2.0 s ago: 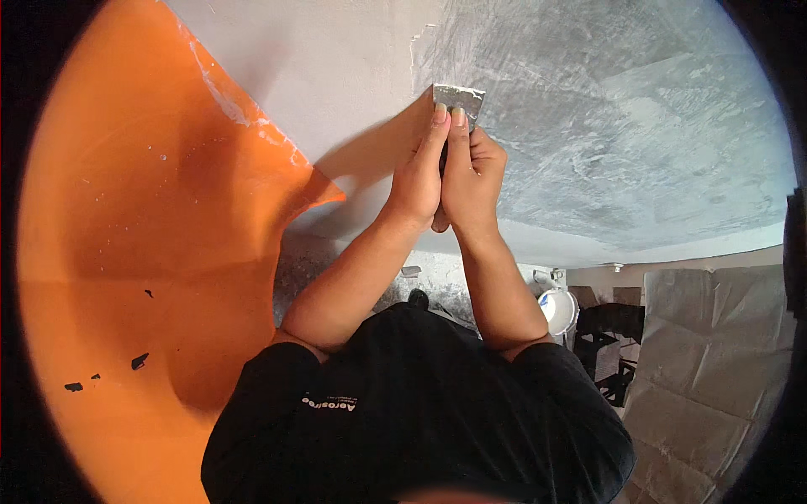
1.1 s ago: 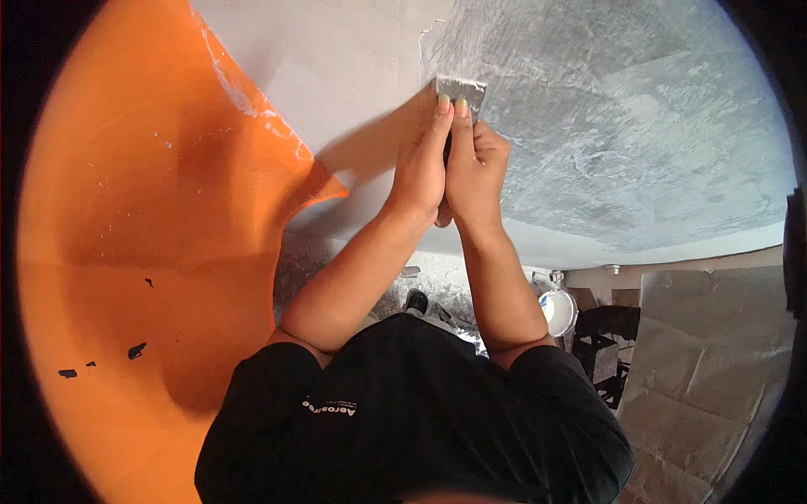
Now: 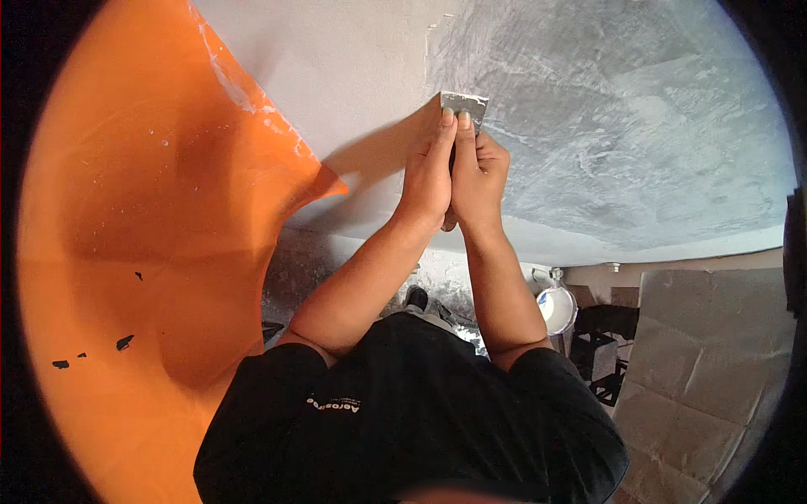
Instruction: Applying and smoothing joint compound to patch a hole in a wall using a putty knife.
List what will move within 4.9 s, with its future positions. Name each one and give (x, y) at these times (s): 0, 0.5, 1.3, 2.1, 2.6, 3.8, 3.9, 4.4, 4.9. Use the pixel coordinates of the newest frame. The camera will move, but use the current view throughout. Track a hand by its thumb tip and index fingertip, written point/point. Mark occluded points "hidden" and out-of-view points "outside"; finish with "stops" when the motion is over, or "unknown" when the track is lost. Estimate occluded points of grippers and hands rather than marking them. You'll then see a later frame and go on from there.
metal putty knife: (453, 156) (455, 159) (454, 129) (456, 137) (455, 150) (454, 150) (457, 145) (459, 129) (459, 116)
left hand: (443, 111)/(470, 122) (444, 119)/(471, 143) (437, 87)/(473, 107) (446, 96)/(472, 106) (447, 106)/(472, 116) (445, 103)/(474, 135) (451, 104)/(474, 110) (448, 84)/(482, 99) (451, 63)/(482, 76)
right hand: (464, 118)/(448, 149) (464, 124)/(450, 158) (466, 90)/(451, 130) (468, 100)/(452, 141) (466, 112)/(452, 149) (470, 114)/(454, 150) (470, 106)/(454, 145) (473, 87)/(456, 132) (475, 71)/(458, 117)

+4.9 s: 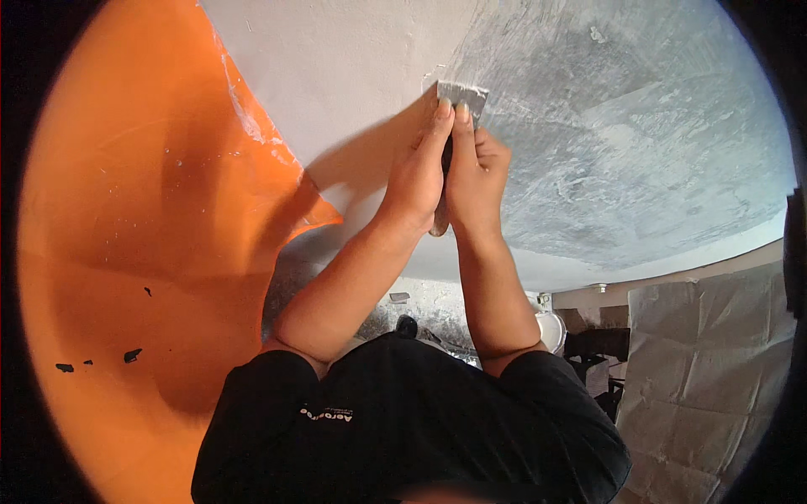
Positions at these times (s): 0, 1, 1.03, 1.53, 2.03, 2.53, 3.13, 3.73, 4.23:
metal putty knife: (448, 152) (459, 133) (460, 134) (463, 123) (474, 91) (464, 120) (472, 101) (478, 89) (472, 97)
left hand: (440, 105)/(467, 115) (453, 88)/(476, 98) (454, 86)/(477, 96) (459, 67)/(482, 74) (467, 44)/(492, 54) (462, 64)/(491, 73) (466, 44)/(498, 56) (470, 33)/(501, 49) (470, 31)/(501, 48)
right hand: (462, 112)/(447, 153) (476, 86)/(456, 135) (476, 86)/(456, 133) (479, 77)/(459, 120) (487, 51)/(463, 88) (481, 73)/(463, 115) (488, 53)/(466, 93) (493, 42)/(476, 93) (489, 40)/(470, 84)

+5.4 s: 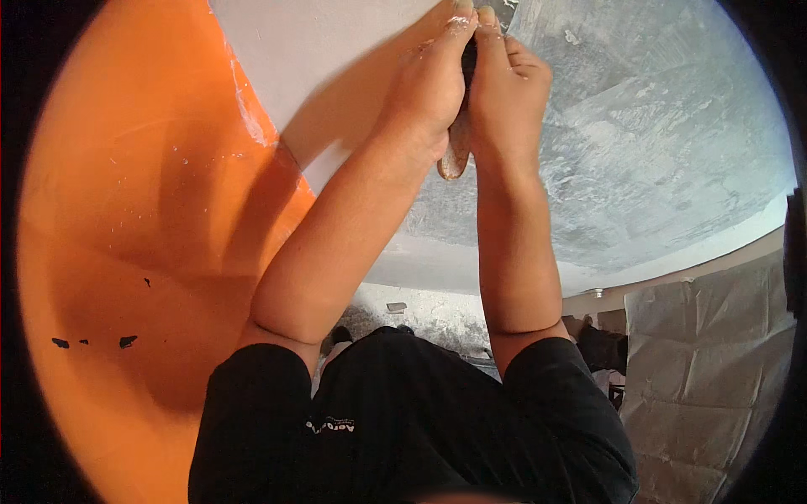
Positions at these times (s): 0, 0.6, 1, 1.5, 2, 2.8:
metal putty knife: (469, 71) (468, 84) (470, 96) (465, 88) (468, 80) (461, 104)
left hand: (459, 14)/(495, 39) (455, 20)/(491, 40) (462, 37)/(492, 53) (462, 39)/(482, 44) (463, 32)/(484, 42) (454, 46)/(472, 54)
right hand: (486, 19)/(467, 69) (483, 30)/(469, 79) (481, 46)/(462, 80) (482, 40)/(473, 94) (483, 32)/(470, 83) (478, 47)/(467, 94)

